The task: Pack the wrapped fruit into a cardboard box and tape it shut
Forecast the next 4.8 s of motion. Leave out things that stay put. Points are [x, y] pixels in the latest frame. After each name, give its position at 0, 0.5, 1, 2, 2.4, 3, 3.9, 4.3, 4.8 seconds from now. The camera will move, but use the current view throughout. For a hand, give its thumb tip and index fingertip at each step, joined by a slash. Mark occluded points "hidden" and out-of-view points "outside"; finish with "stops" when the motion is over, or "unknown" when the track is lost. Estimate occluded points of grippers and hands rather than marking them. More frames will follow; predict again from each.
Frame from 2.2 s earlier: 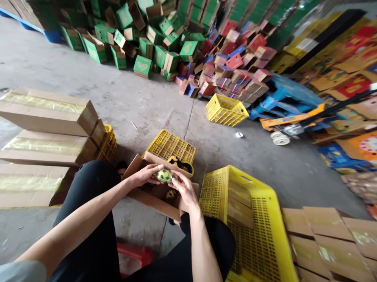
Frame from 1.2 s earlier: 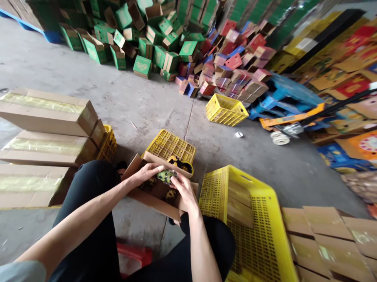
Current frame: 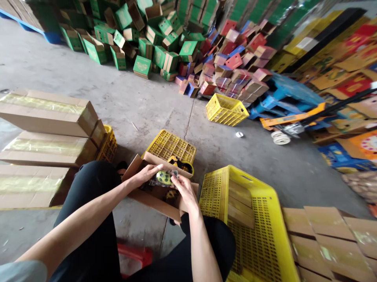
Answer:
left hand: [163, 165]/[165, 173] [164, 168]/[168, 171] [162, 163]/[165, 173] [165, 173]/[166, 173] [165, 171]/[164, 171] [166, 175]/[171, 172] [164, 172]/[166, 171] [165, 172]/[168, 170] [165, 178]/[167, 169]
right hand: [172, 176]/[168, 175] [173, 175]/[172, 173] [168, 181]/[169, 173] [173, 177]/[173, 171] [174, 176]/[173, 171] [172, 178]/[172, 171] [178, 176]/[179, 176] [180, 175]/[179, 177] [178, 176]/[175, 174]

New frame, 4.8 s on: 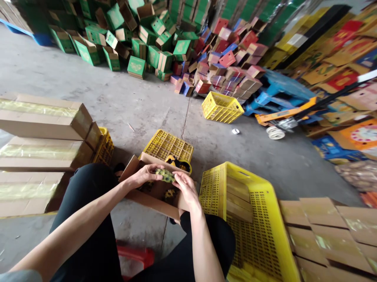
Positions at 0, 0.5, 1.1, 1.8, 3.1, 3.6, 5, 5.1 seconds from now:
left hand: [162, 177]/[164, 168] [162, 180]/[166, 169] [159, 170]/[162, 166] [163, 180]/[165, 171] stops
right hand: [175, 175]/[172, 173] [172, 177]/[171, 172] [172, 183]/[174, 175] [175, 176]/[173, 172] [171, 178]/[170, 174] [170, 183]/[169, 176] stops

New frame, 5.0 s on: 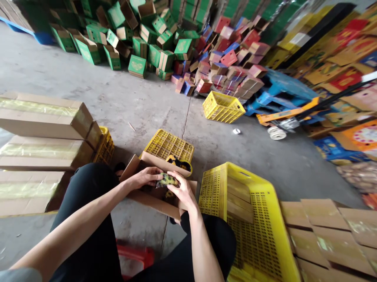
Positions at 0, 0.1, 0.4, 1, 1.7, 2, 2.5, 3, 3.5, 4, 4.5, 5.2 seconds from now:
left hand: [163, 177]/[163, 175] [163, 177]/[163, 172] [161, 182]/[163, 173] [163, 182]/[165, 172] [165, 178]/[164, 179] [162, 168]/[166, 169] [164, 172]/[169, 171] [165, 179]/[168, 175] [166, 183]/[171, 176] [166, 182]/[169, 174] [164, 179]/[166, 174] [150, 181]/[155, 180]
right hand: [169, 186]/[168, 173] [171, 185]/[169, 171] [175, 178]/[175, 172] [176, 175]/[175, 178] [167, 185]/[168, 176] [169, 183]/[169, 175] [173, 177]/[171, 174] [175, 176]/[176, 176] [175, 174]/[175, 171] [179, 174]/[178, 175] [179, 173]/[178, 172] [178, 178]/[175, 179]

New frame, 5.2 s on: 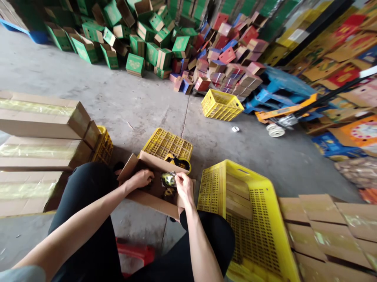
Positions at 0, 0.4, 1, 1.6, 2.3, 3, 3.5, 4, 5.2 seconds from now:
green spotted fruit in clear wrap: [168, 180] [166, 183] [163, 185] [162, 186] [162, 186] hidden hidden hidden hidden
yellow spotted fruit in clear wrap: hidden [150, 176] [150, 176] [151, 176] [153, 179] [159, 181] [164, 176] stops
left hand: [149, 180]/[154, 179] [147, 186]/[152, 188] [143, 184]/[149, 186] [145, 181]/[149, 182] [148, 183]/[152, 183] [160, 173]/[160, 172] [162, 172]/[162, 170] [161, 169]/[159, 169] [161, 169]/[156, 171]
right hand: [177, 176]/[174, 177] [173, 177]/[170, 178] [169, 181]/[167, 176] [169, 180]/[166, 175] [169, 181]/[165, 176] [163, 180]/[159, 177] [174, 170]/[168, 171] [176, 170]/[174, 171] [175, 170]/[172, 171]

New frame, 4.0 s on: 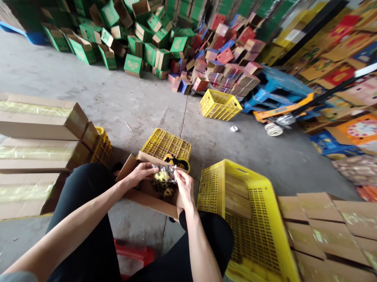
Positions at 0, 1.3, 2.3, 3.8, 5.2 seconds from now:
right hand: [174, 170]/[172, 171] [173, 170]/[171, 171] [173, 171]/[170, 172] [169, 177]/[167, 171] [171, 174]/[172, 173]

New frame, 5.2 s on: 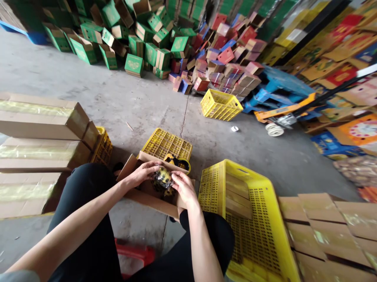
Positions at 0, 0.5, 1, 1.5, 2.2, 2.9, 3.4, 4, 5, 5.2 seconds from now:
left hand: [160, 167]/[162, 163] [160, 170]/[160, 165] [161, 171]/[160, 165] [160, 169]/[159, 162] [160, 169]/[159, 169] [159, 168]/[156, 170] [160, 168]/[159, 167] [160, 168]/[162, 171] stops
right hand: [172, 174]/[173, 173] [174, 173]/[174, 174] [176, 171]/[177, 174] [175, 172]/[176, 174] [177, 171]/[177, 173] [175, 172]/[176, 174] [177, 171]/[178, 174] [179, 169]/[178, 171] [170, 175]/[168, 170] [172, 177]/[170, 169]

